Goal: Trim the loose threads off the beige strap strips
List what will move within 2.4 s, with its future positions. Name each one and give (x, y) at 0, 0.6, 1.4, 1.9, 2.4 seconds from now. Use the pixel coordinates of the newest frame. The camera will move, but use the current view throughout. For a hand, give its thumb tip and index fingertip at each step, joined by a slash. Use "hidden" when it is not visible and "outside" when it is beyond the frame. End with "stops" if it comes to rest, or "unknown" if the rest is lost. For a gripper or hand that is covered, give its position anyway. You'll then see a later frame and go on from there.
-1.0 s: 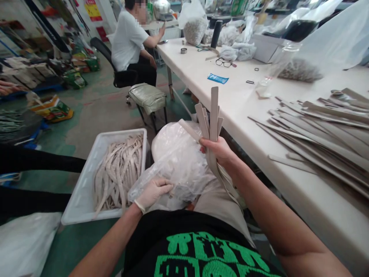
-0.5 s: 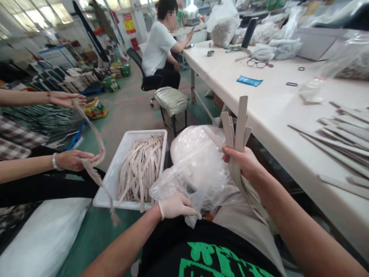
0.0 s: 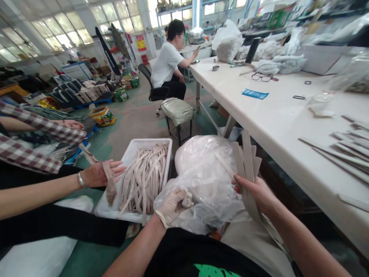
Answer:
bunch of beige strap strips: (243, 188) (240, 212) (234, 213) (230, 207) (235, 205)
left hand: (188, 193)/(189, 197) (204, 185)/(203, 186) (201, 185)/(198, 184) (211, 193)/(207, 191) (210, 191)/(210, 191)

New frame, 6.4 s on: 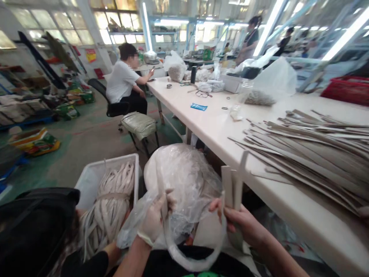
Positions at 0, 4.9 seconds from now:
bunch of beige strap strips: (234, 204) (209, 212)
single beige strap strip: (190, 264) (151, 195)
left hand: (164, 192)/(170, 189) (161, 188)/(162, 172)
right hand: (223, 208)/(213, 213) (203, 226)/(193, 213)

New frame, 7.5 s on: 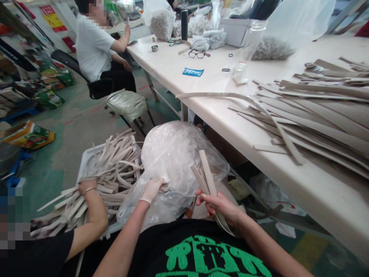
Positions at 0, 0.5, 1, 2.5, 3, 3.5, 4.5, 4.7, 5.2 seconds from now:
bunch of beige strap strips: (210, 192) (178, 185) (186, 172) hidden hidden (194, 184) (194, 193) (199, 198) (189, 191)
single beige strap strip: hidden hidden hidden hidden hidden (178, 203) (178, 195) (179, 199) (136, 186)
left hand: (165, 178)/(167, 185) (173, 206)/(172, 220) (169, 193)/(167, 186) (177, 217)/(179, 216) (173, 202)/(178, 204) (155, 183)/(156, 186) (175, 191)/(177, 191) (169, 189)/(171, 188) (137, 187)/(142, 182)
right hand: (200, 194)/(196, 193) (175, 195)/(174, 193) (174, 185)/(174, 180) unknown

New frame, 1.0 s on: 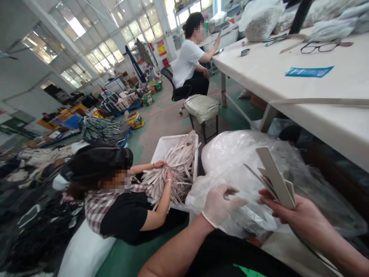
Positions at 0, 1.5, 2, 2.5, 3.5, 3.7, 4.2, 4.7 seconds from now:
bunch of beige strap strips: (281, 192) hidden hidden (286, 212) (287, 224) (300, 235) (296, 215) (251, 206)
single beige strap strip: hidden hidden hidden (255, 222) (258, 212) (264, 218) (221, 179) (214, 180)
left hand: (249, 203)/(243, 195) (251, 236)/(252, 236) (246, 216)/(249, 223) (226, 186)/(226, 189) (257, 206)/(256, 208) (254, 199)/(251, 200) (229, 180)/(228, 177) (232, 193)/(235, 194)

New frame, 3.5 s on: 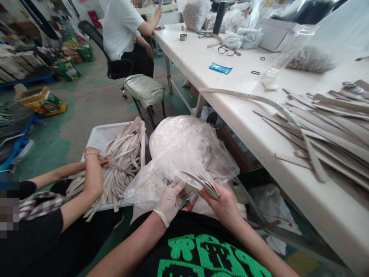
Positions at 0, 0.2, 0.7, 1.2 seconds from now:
bunch of beige strap strips: (205, 187) (210, 193) (206, 181) (182, 182)
single beige strap strip: (187, 185) (190, 189) (154, 166) (152, 167)
left hand: (187, 181)/(187, 182) (183, 177)/(183, 177) (158, 167)/(160, 163) (167, 176)/(170, 176)
right hand: (201, 191)/(205, 198) (203, 201)/(208, 209) (189, 187)/(194, 199) (180, 188)/(188, 198)

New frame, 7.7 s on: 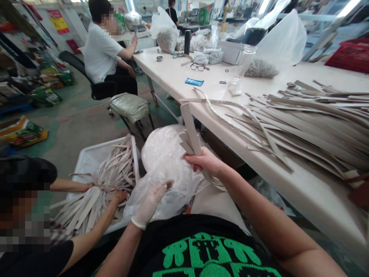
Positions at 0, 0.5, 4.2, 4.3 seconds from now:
bunch of beige strap strips: (194, 146) (186, 172) (212, 172) (213, 170)
single beige strap strip: (248, 111) (248, 111) (63, 167) (94, 169)
single beige strap strip: (228, 125) (228, 125) (48, 167) (90, 166)
right hand: (185, 158)/(184, 159) (184, 192)/(187, 195) (209, 182)/(208, 181) (207, 179)/(208, 180)

